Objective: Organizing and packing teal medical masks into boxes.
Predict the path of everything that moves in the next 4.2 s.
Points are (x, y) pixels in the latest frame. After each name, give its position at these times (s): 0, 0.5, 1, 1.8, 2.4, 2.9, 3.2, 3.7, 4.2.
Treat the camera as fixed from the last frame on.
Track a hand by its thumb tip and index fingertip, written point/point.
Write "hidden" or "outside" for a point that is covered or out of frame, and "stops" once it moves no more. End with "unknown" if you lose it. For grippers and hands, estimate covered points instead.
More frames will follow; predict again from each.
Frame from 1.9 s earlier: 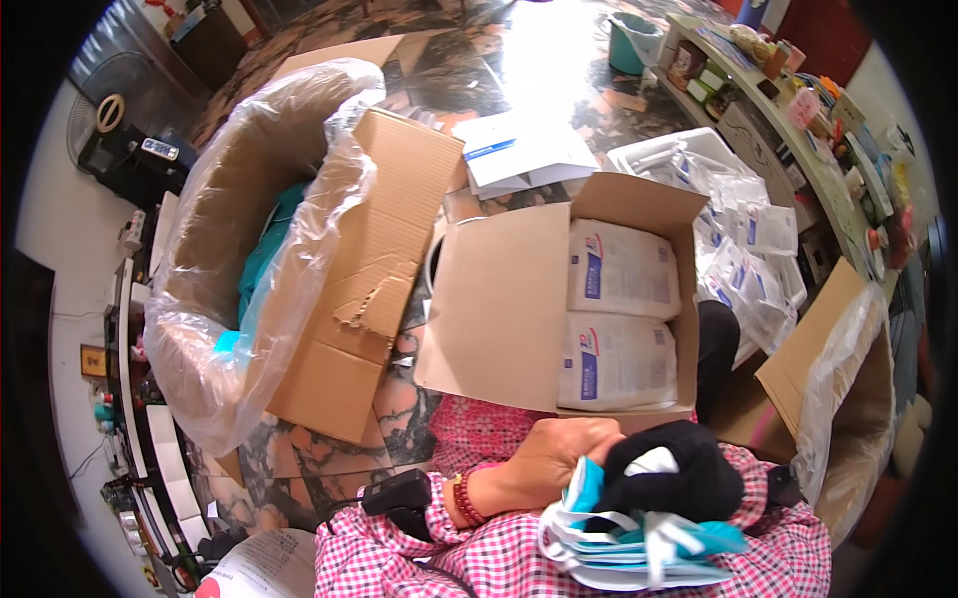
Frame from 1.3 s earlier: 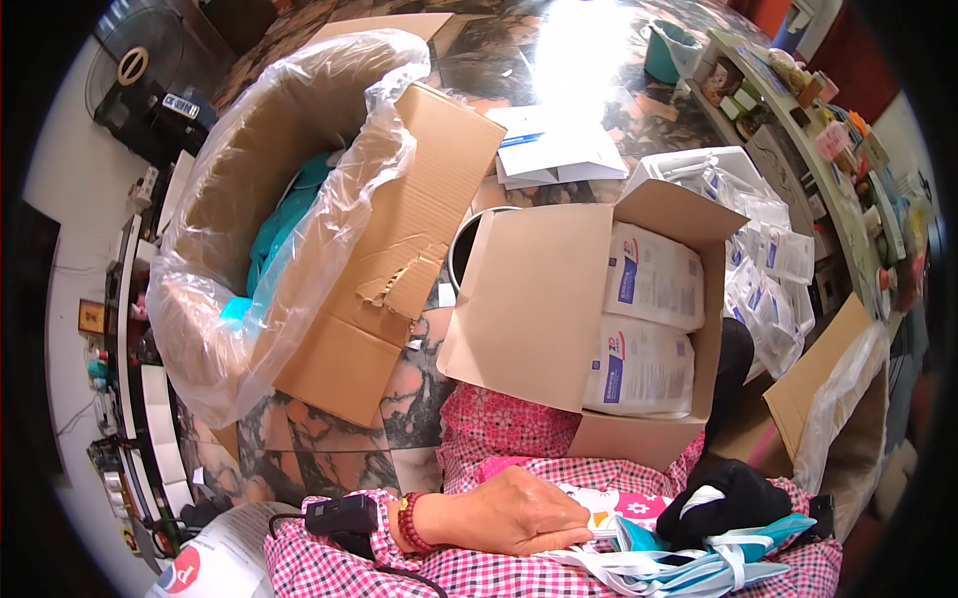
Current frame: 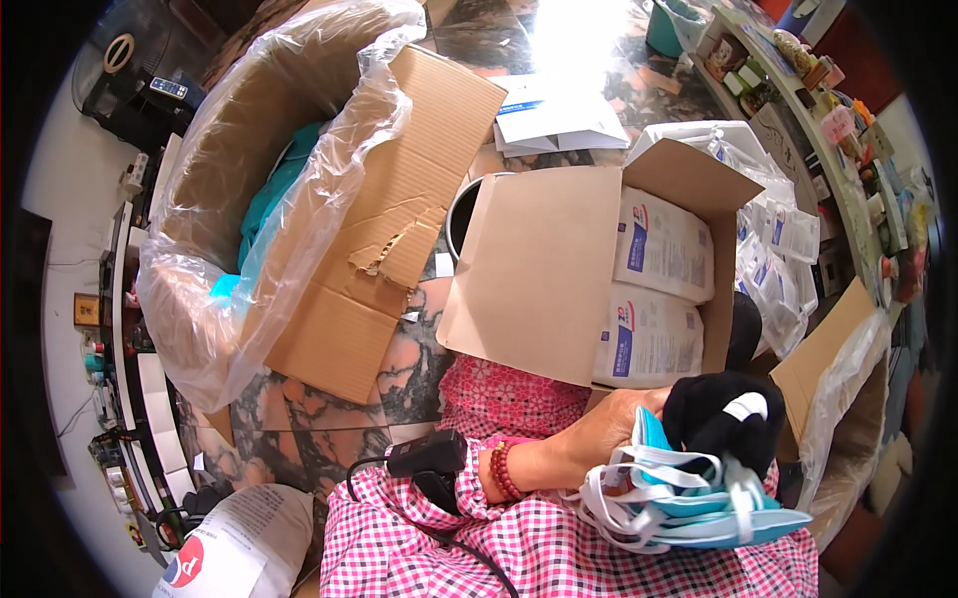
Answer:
stack of teal masks: (689, 498) (735, 550) (723, 532) (755, 453) (778, 546) (727, 422) (693, 415) (685, 402) (691, 352)
left hand: (680, 453)/(704, 408) (610, 516)/(594, 508) (632, 449)/(619, 451) (709, 381)/(713, 367) (600, 529)/(596, 516) (408, 320)/(436, 309) (403, 324)/(428, 304) (434, 277)/(441, 264) (442, 261)/(459, 254)

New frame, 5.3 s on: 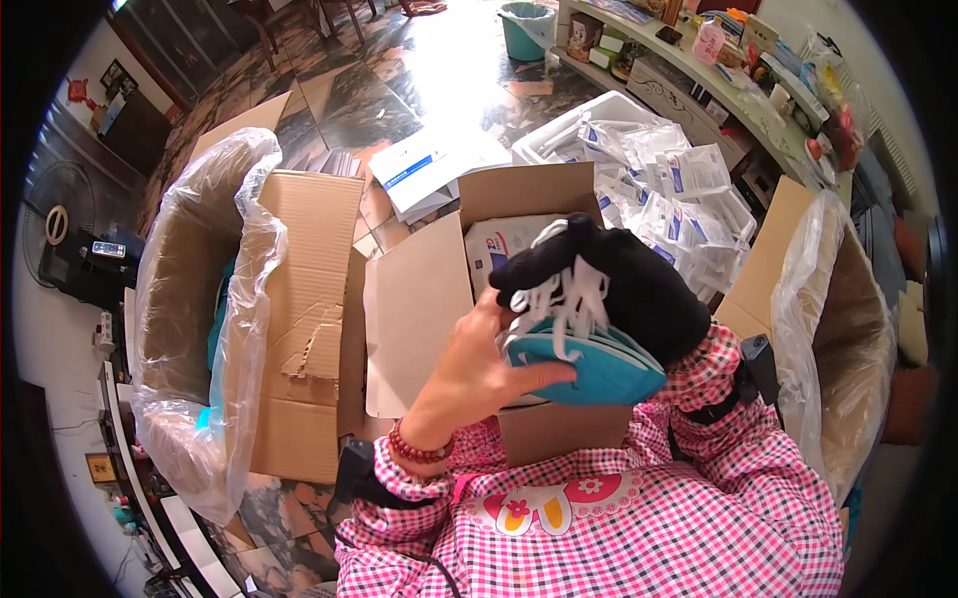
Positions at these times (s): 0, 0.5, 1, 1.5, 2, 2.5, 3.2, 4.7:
stack of teal masks: (584, 366) (545, 363) (539, 372) (551, 372) (466, 284) (541, 340) (513, 323) (344, 251)
left hand: (568, 373)/(538, 284) (537, 356)/(525, 330) (519, 340)/(520, 333) (541, 310)/(529, 321) (421, 239)/(432, 253) (538, 275)/(511, 284) (499, 243)/(485, 271) (325, 193)/(333, 236)
right hand: (590, 219)/(525, 268) (577, 310)/(541, 291) (558, 327)/(533, 313) (567, 324)/(554, 314) (614, 446)/(607, 440) (565, 308)/(543, 277) (580, 381)/(577, 378) (588, 396)/(588, 388)

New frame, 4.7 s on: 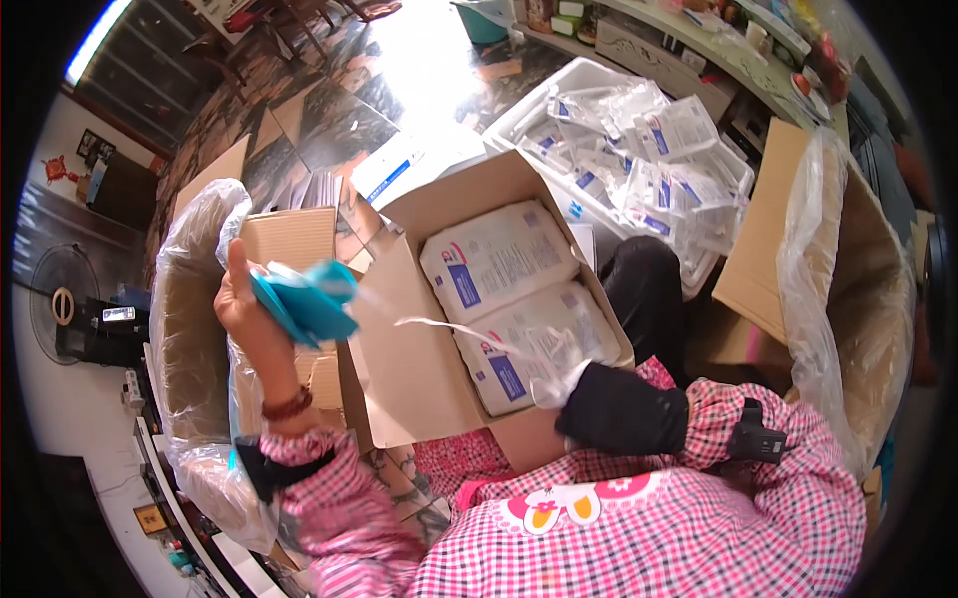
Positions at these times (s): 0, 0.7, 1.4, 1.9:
stack of teal masks: (307, 302) (426, 357) (385, 330) (427, 380)
left hand: (276, 252)/(294, 290) (366, 271)/(377, 307) (314, 274)/(336, 283) (355, 279)/(429, 326)
right hand: (572, 402)/(569, 395) (461, 344)/(467, 326) (515, 439)/(497, 434) (494, 347)/(482, 348)

